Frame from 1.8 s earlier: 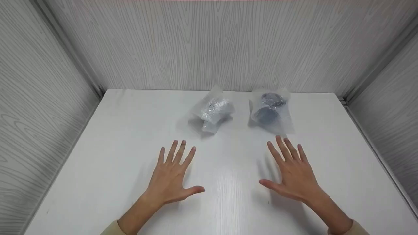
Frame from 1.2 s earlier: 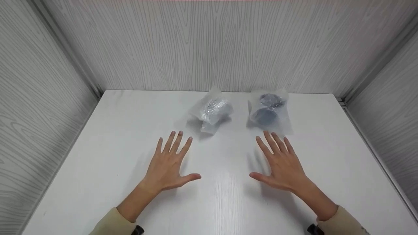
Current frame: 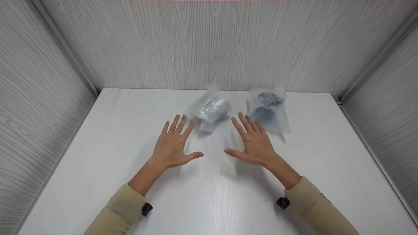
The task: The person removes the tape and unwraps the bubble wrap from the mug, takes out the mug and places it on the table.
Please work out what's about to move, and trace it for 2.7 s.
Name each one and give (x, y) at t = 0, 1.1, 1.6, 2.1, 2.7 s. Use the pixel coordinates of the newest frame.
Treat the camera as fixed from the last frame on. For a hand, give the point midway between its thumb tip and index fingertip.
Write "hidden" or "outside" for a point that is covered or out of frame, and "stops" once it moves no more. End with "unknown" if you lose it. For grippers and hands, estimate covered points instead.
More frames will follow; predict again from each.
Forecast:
left hand: (196, 134) (200, 120) (205, 117) (205, 115) unknown
right hand: (226, 131) (216, 115) (216, 111) (213, 108) unknown

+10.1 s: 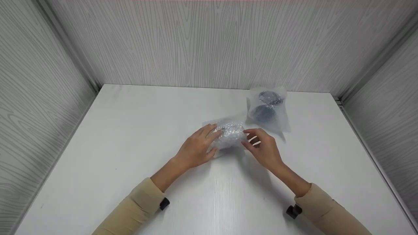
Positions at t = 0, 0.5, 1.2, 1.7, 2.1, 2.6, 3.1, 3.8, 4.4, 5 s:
right hand: (240, 135) (239, 138) (240, 138) (238, 143) (232, 147) (230, 148) (229, 145) (226, 146) stops

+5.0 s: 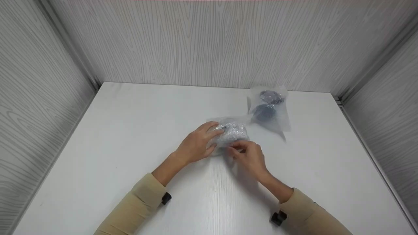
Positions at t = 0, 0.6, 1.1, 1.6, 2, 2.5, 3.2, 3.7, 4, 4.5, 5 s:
right hand: (226, 145) (226, 146) (226, 147) (225, 147) (224, 148) (225, 149) (226, 148) (226, 146) (227, 144) (238, 139) (242, 135)

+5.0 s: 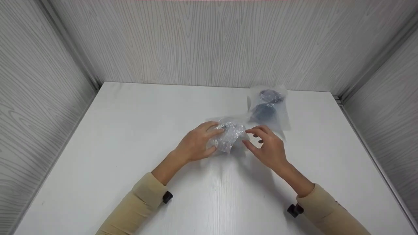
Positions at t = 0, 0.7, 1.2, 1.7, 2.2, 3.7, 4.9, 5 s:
left hand: (217, 135) (217, 136) (216, 137) (216, 135) (215, 132) (211, 120) (208, 106) (208, 105)

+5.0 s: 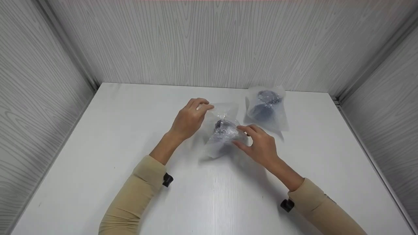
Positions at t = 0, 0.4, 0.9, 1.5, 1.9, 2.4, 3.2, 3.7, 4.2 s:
left hand: (206, 106) (205, 102) (204, 102) (204, 100) (204, 97) (205, 97) (203, 105) (210, 118) (213, 127)

